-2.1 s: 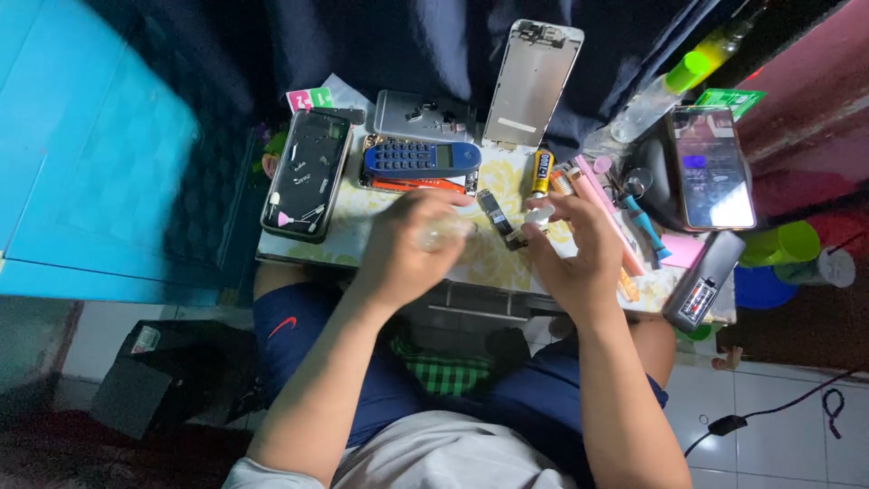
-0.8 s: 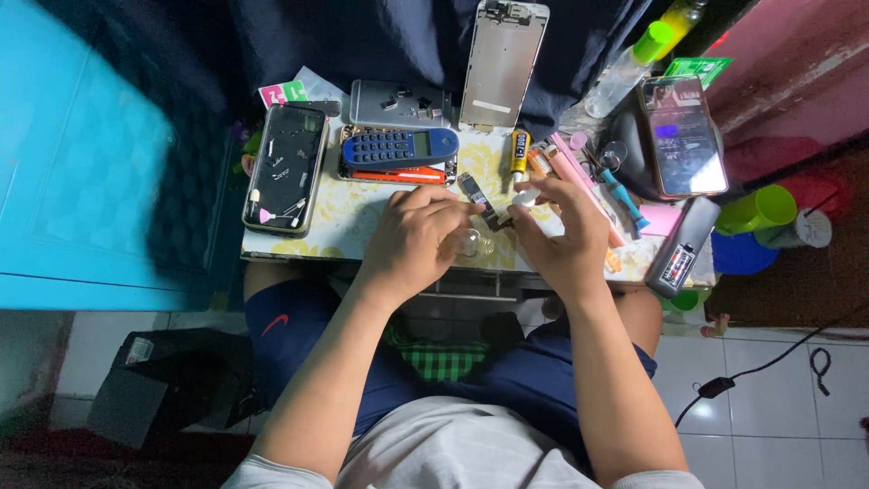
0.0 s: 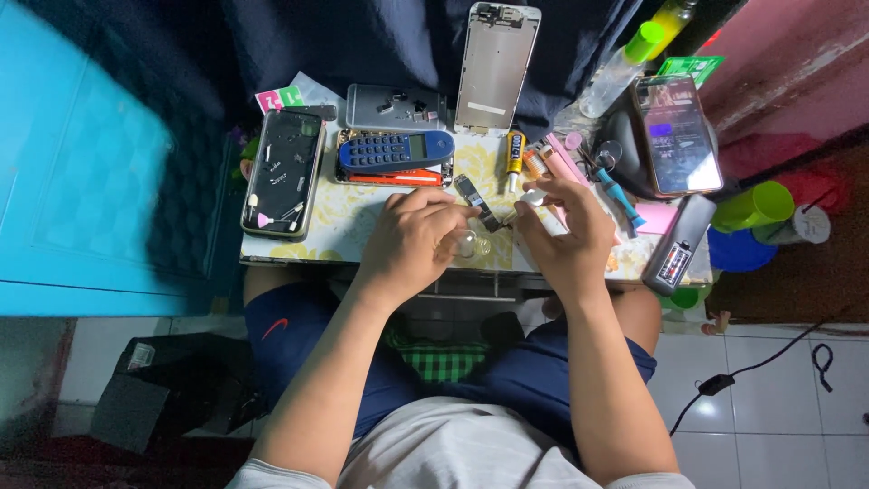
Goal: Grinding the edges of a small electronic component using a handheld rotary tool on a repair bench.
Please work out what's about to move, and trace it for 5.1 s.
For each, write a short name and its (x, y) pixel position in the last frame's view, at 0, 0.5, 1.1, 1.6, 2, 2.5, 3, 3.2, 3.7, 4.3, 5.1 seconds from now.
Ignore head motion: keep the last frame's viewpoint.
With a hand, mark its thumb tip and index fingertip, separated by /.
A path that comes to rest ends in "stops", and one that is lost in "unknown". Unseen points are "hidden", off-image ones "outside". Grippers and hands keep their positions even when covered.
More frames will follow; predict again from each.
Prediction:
white dropper cap: (534, 200) (542, 204) (550, 194) (562, 186) (551, 192) (539, 210) (517, 198) (515, 192) (536, 224) hidden hidden
right hand: (522, 205)/(537, 180) (530, 205)/(551, 183) (537, 195)/(561, 175) (552, 190)/(578, 170) (539, 192)/(564, 171) (525, 206)/(543, 184) (503, 204)/(522, 180) (507, 198)/(522, 177) (530, 230)/(563, 218) (478, 241)/(487, 234) (470, 238)/(486, 238)

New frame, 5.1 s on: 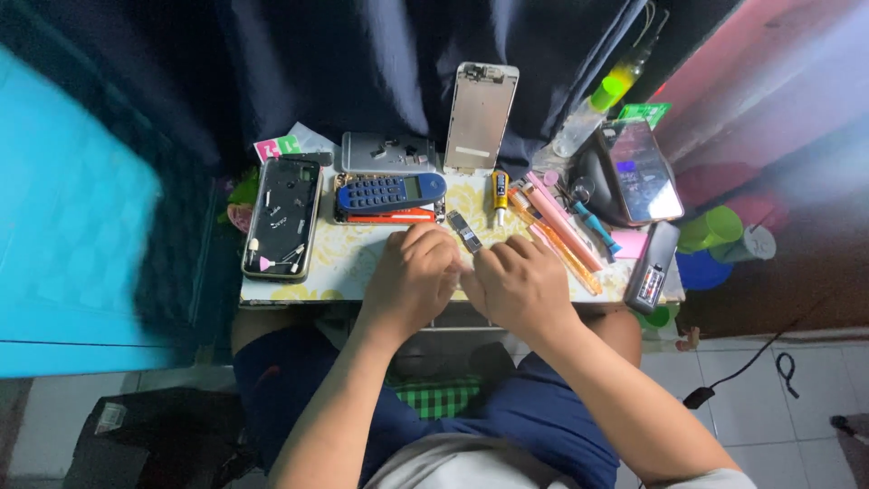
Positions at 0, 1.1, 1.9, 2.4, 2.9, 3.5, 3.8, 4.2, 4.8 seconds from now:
small clear dropper bottle: hidden hidden hidden (574, 154) (548, 156) stops
spray bottle with green cap: (588, 115) (588, 115) (588, 115) (588, 115) (588, 115) (588, 115) (597, 113) (625, 100) (424, 370)
left hand: (452, 267)/(452, 274) (447, 277)/(447, 277) (451, 267)/(445, 272) (478, 290)/(456, 232) (477, 286)/(456, 238) (476, 286)/(457, 237) (476, 286)/(458, 247) (478, 287)/(460, 246) (446, 380)/(431, 336)
right hand: (473, 271)/(488, 270) (466, 290)/(485, 279) (464, 261)/(489, 278) (577, 144)/(590, 131) (560, 136)/(570, 138) (663, 53)/(660, 61) (614, 102)/(620, 54) (665, 78)/(655, 60) (567, 291)/(579, 278)

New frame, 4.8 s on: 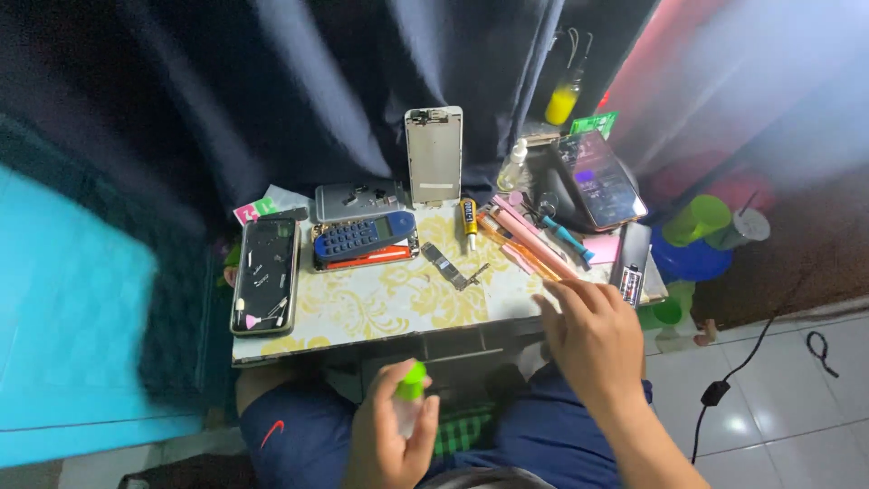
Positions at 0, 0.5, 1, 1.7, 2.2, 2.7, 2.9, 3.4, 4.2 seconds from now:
spray bottle with green cap: (409, 397) (397, 407) (403, 401) (361, 379) (363, 371) (367, 372) (363, 371) (363, 379) (369, 384)
orange toothbrush: (524, 257) (528, 257) (534, 259) (433, 361) (443, 353) (422, 367) (419, 369) (414, 383) (417, 382)
left hand: (432, 404)/(412, 362) (431, 404)/(402, 375) (430, 399)/(414, 373) (381, 384)/(368, 358) (389, 382)/(369, 353) (383, 385)/(371, 356) (379, 383)/(364, 354) (377, 388)/(365, 366) (382, 392)/(371, 367)
right hand: (538, 300)/(548, 285) (563, 288)/(572, 282) (567, 296)/(576, 289) (484, 378)/(461, 368) (470, 378)/(458, 368) (450, 395)/(442, 384) (448, 397)/(438, 386) (440, 403)/(437, 394) (444, 405)/(432, 394)

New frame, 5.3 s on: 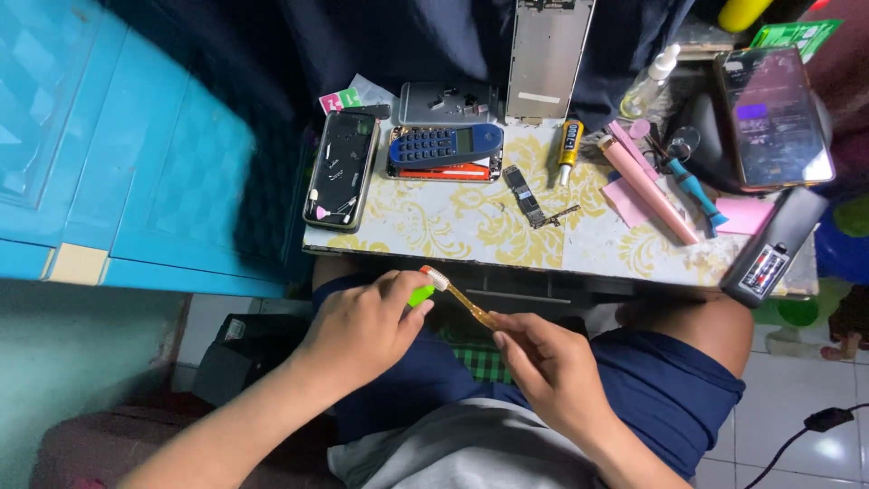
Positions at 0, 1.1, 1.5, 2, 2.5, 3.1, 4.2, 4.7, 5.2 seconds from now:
spray bottle with green cap: (417, 297) (289, 255) (479, 218) (753, 32) (738, 15) (706, 32) stops
orange toothbrush: (474, 308) (501, 300) (522, 315) (539, 329) (550, 325) (611, 283) (581, 243) (590, 248) (577, 252)
small phone logic board: (525, 198) (525, 198) (525, 198) (525, 198) (525, 198) (532, 206) (540, 212) (542, 209) (539, 197)
left hand: (425, 309)/(421, 281) (312, 249)/(307, 218) (487, 229)/(504, 181) (772, 45)/outside (756, 30)/outside (581, 209)/(557, 197) (538, 276)/(529, 195) stops
right hand: (500, 341)/(488, 326) (526, 330)/(516, 313) (549, 344)/(539, 329) (562, 349)/(548, 340) (574, 344)/(557, 336) (644, 325)/(627, 298) (607, 290)/(595, 260) (610, 293)/(607, 260) (600, 292)/(590, 275)

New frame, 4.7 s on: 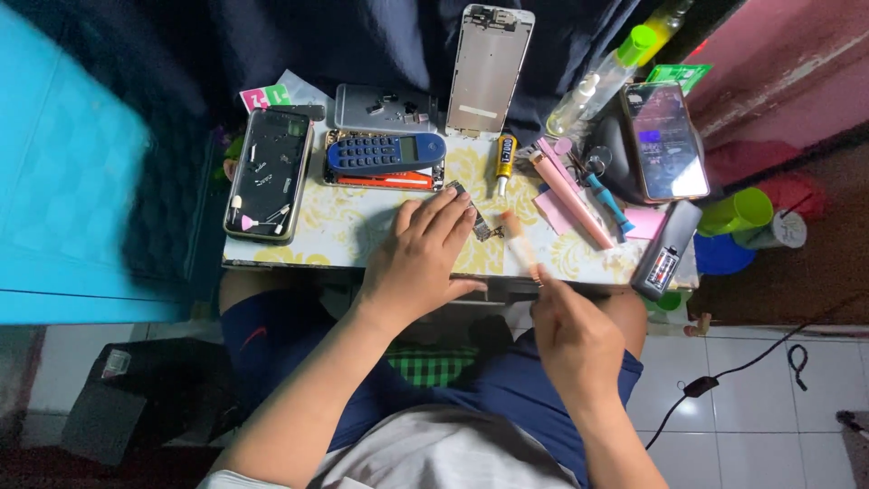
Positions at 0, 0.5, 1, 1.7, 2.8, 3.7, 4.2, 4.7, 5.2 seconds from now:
orange toothbrush: (528, 259) (529, 272) (514, 265) (515, 253) (530, 253) (546, 248) (559, 234) (570, 220) (563, 224)
left hand: (483, 289)/(472, 210) (483, 283)/(478, 211) (483, 285)/(475, 222) (494, 278)/(478, 227) (476, 278)/(477, 228) (494, 275)/(481, 228) stops
right hand: (547, 300)/(543, 269) (540, 299)/(530, 285) (525, 310)/(519, 281) (530, 318)/(518, 284) (546, 316)/(532, 287) (555, 305)/(535, 283) (557, 300)/(542, 279) (574, 288)/(558, 265) (570, 289)/(560, 276)

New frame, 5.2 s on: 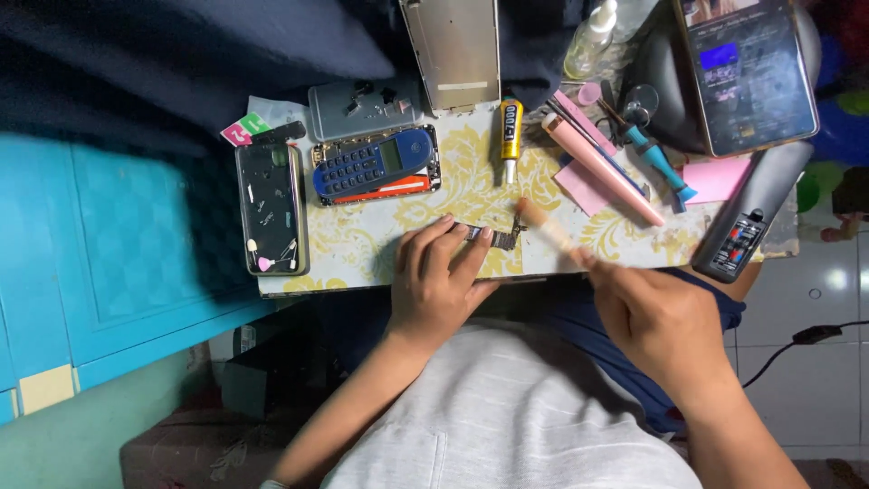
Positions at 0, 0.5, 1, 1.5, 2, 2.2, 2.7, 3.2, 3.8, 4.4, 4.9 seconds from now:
orange toothbrush: (565, 243) (534, 291) (626, 192) (603, 195) (626, 245) stops
small phone logic board: (485, 236) (482, 237) (481, 244) (473, 243) (465, 240) stops
pink handheld rotary tool: (604, 171) (604, 171) (604, 171) (595, 166) (578, 193) (466, 299) (473, 320) (446, 309) (414, 312) (470, 325) (466, 375)
left hand: (512, 276)/(485, 234) (511, 281)/(486, 232) (505, 276)/(469, 234) (504, 278)/(475, 230) (488, 348)/(447, 258) (442, 302)/(472, 300) (463, 346)/(496, 319) (414, 317)/(454, 306) (376, 277)/(419, 290) (453, 343)/(494, 360) (405, 357)/(437, 400)
right hand: (606, 279)/(591, 268) (588, 319)/(576, 308) (672, 206)/(669, 195) (621, 197)/(629, 193) (599, 237)/(605, 228) (497, 338)/(501, 328) (482, 350)/(476, 359) (468, 355)/(460, 336) (434, 395)/(470, 385) (490, 336)/(472, 339) (463, 382)/(487, 425)

